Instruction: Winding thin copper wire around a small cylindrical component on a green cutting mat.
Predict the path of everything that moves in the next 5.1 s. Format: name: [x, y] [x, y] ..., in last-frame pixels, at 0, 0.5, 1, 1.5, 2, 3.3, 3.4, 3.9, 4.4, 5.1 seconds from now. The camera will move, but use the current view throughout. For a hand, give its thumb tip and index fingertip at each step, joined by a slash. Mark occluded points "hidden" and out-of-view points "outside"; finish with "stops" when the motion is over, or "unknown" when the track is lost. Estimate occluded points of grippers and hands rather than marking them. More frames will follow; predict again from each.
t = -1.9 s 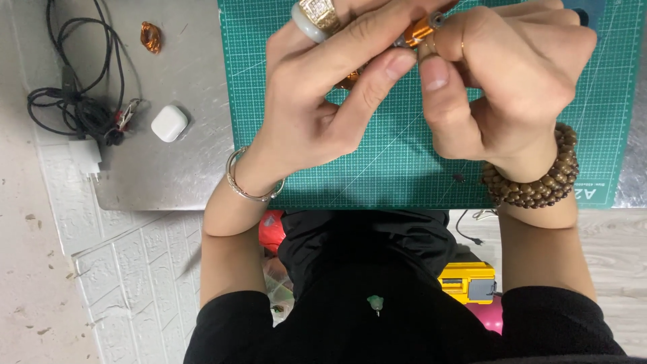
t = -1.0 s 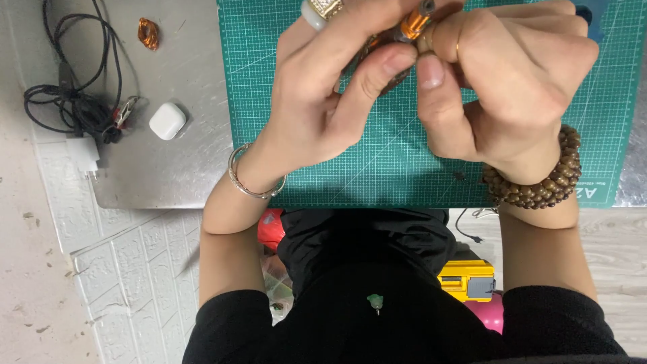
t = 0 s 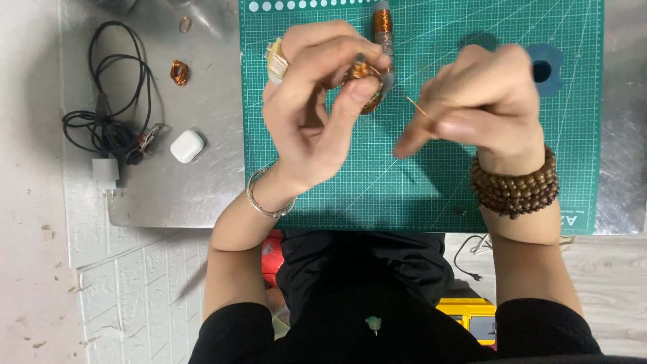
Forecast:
small copper-wound cylindrical rotor: [362, 77] [339, 41] [351, 61] [367, 75] [374, 78] [383, 84] [384, 86] [381, 85] [383, 73] [324, 74]
thin copper wire strand: [414, 105] [379, 67] [401, 72] [448, 77] [425, 67] [426, 98] [424, 102] [432, 80] [431, 75] [351, 64]
left hand: [359, 81]/[368, 54] [343, 44]/[348, 12] [345, 32]/[363, 1] [358, 54]/[389, 49] [365, 67]/[403, 32] [370, 91]/[407, 61] [371, 91]/[407, 66] [365, 87]/[415, 43] [382, 87]/[392, 65] [331, 68]/[334, 63]
right hand: [442, 111]/[405, 134] [387, 92]/[438, 123] [392, 86]/[408, 120] [434, 103]/[419, 50] [400, 85]/[408, 91] [403, 114]/[411, 114] [401, 116]/[408, 114] [409, 100]/[414, 103] [406, 94]/[416, 101] [339, 68]/[348, 81]

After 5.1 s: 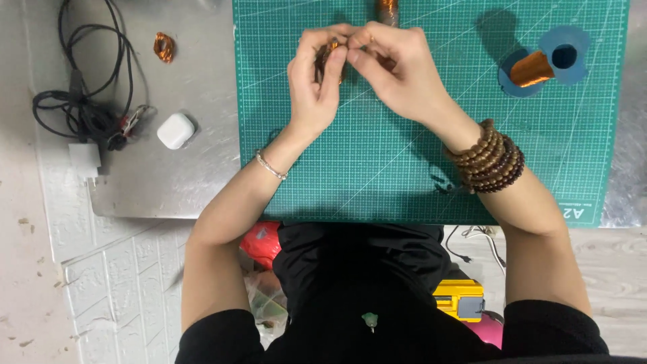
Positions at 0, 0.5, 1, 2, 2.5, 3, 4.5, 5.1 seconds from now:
small copper-wound cylindrical rotor: [331, 54] [330, 48] [333, 64] [386, 103] [385, 112] [388, 92] [382, 77] [358, 64]
thin copper wire strand: [362, 42] [367, 35] [365, 42] [424, 113] [409, 130] [420, 104] [422, 81] [411, 94]
left hand: [340, 47]/[342, 41] [334, 48]/[337, 52] [327, 57]/[348, 68] [377, 101]/[382, 119] [378, 108]/[383, 125] [378, 103]/[401, 94] [384, 84]/[393, 74] [370, 63]/[384, 40]
right hand: [348, 46]/[357, 62] [343, 44]/[347, 57] [349, 53]/[352, 72] [406, 126]/[403, 124] [399, 141]/[396, 140] [406, 115]/[402, 117] [408, 89]/[421, 98] [398, 97]/[390, 73]

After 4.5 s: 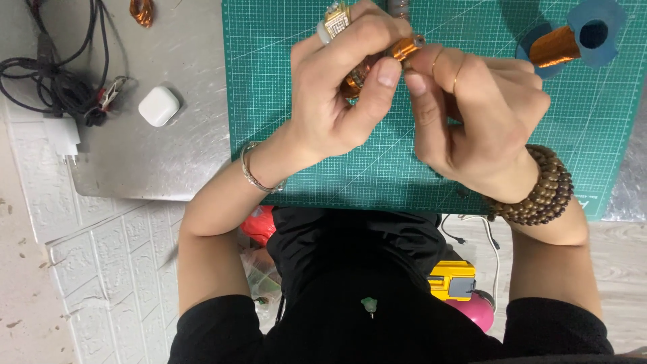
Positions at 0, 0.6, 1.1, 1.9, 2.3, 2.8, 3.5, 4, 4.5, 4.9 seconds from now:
small copper-wound cylindrical rotor: [389, 57] [361, 39] [348, 40] [339, 48] [351, 68] [388, 116] [413, 125] [410, 117] [403, 117] [391, 120]
thin copper wire strand: [435, 63] [422, 78] [413, 108] [410, 103] [456, 61] [430, 34] [414, 92] [411, 92] [407, 94] [405, 95]
left hand: [392, 67]/[402, 53] [376, 39]/[393, 10] [349, 45]/[373, 24] [336, 55]/[358, 33] [346, 68]/[381, 53] [391, 119]/[415, 122] [417, 129]/[448, 136] [409, 123]/[437, 132] [410, 129]/[416, 142] [401, 126]/[412, 142]
right hand: [418, 72]/[431, 82] [406, 81]/[399, 52] [391, 115]/[401, 122] [410, 111]/[391, 116] [497, 49]/[467, 91] [421, 62]/[400, 26] [416, 89]/[415, 78] [415, 73]/[421, 72] [409, 74]/[416, 76] [404, 76]/[413, 79]

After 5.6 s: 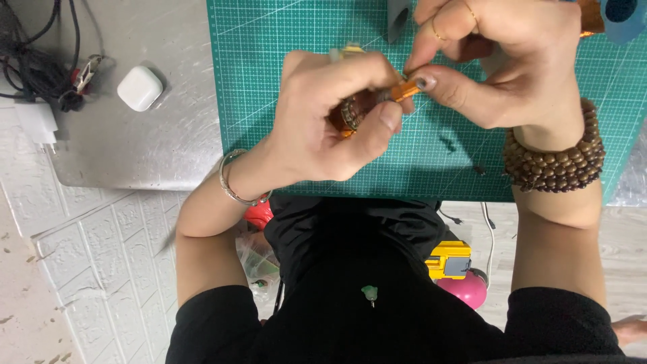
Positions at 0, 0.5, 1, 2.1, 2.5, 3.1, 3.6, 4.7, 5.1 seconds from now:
small copper-wound cylindrical rotor: [379, 100] [381, 101] [377, 115] [382, 130] [381, 131] [384, 133] [384, 135] [386, 138] [383, 130]
thin copper wire strand: [433, 32] [444, 34] [435, 51] [422, 78] [422, 75] [424, 77] [425, 80] [420, 72] [422, 47]
left hand: [400, 108]/[394, 115] [395, 110]/[385, 85] [397, 129]/[384, 96] [399, 143]/[385, 109] [401, 143]/[392, 125] [399, 143]/[388, 146] [399, 144]/[389, 135] [404, 150]/[392, 136] [414, 131]/[405, 124]
right hand: [412, 66]/[420, 61] [427, 85]/[435, 67] [415, 98]/[430, 86] [419, 125]/[422, 121] [416, 125]/[422, 119] [420, 128]/[417, 119] [418, 130]/[417, 121] [414, 116]/[421, 117] [401, 92]/[413, 83]

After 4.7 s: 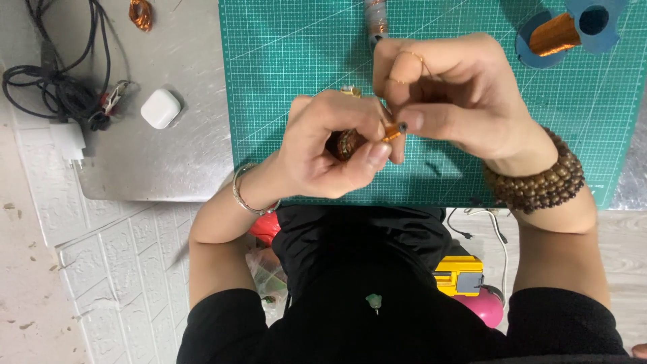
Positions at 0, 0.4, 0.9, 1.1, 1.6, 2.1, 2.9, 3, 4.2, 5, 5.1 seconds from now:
small copper-wound cylindrical rotor: [372, 138] [370, 131] [370, 104] [366, 82] [335, 107] [349, 96] [349, 81] [350, 86] [350, 104] [347, 96] [343, 95]
thin copper wire strand: [399, 80] [402, 60] [416, 58] [417, 72] [409, 51] [375, 85] [390, 70] [388, 76] [385, 84] [377, 79] [373, 75]
left hand: [388, 147]/[377, 136] [398, 132]/[388, 125] [397, 97]/[401, 72] [386, 81]/[394, 55] [330, 75]/[378, 66] [342, 99]/[387, 81] [345, 87]/[366, 73] [345, 91]/[361, 83] [336, 98]/[358, 107] [331, 85]/[359, 95] [330, 84]/[356, 95]
right hand: [395, 117]/[404, 120] [386, 99]/[397, 91] [395, 85]/[405, 85] [394, 91]/[403, 88] [388, 77]/[406, 82] [370, 97]/[354, 104] [362, 80]/[380, 100] [364, 84]/[365, 96] [357, 99]/[389, 112] [353, 88]/[369, 108] [351, 87]/[368, 106]

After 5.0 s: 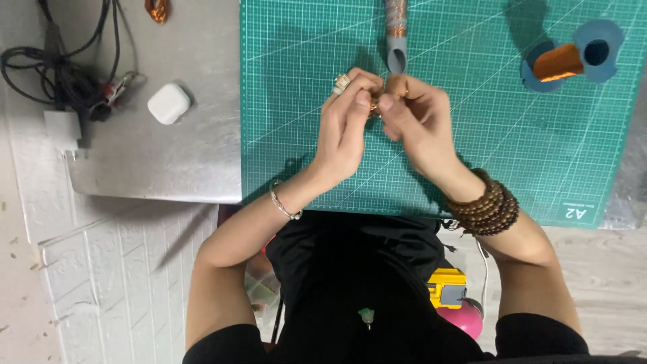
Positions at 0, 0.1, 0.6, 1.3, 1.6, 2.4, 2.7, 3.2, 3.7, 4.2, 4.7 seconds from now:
thin copper wire strand: [404, 91] [401, 87] [393, 86] [396, 85] [386, 87] [390, 87] [389, 88] [389, 91] stops
left hand: [363, 93]/[384, 105] [361, 92]/[380, 105] [351, 92]/[373, 101] [354, 88]/[373, 99] [351, 90]/[375, 97] [356, 97]/[380, 102] [360, 103]/[374, 108] [359, 106]/[375, 109] [359, 107]/[373, 111] [359, 111]/[374, 112] [359, 114]/[375, 113]
right hand: [381, 98]/[393, 118] [380, 97]/[392, 116] [372, 95]/[388, 115] [373, 94]/[389, 110] [370, 100]/[390, 111] [370, 100]/[383, 107] [368, 103]/[381, 110] [366, 103]/[383, 110] [365, 105]/[388, 117] [366, 106]/[386, 113] [368, 106]/[383, 111]

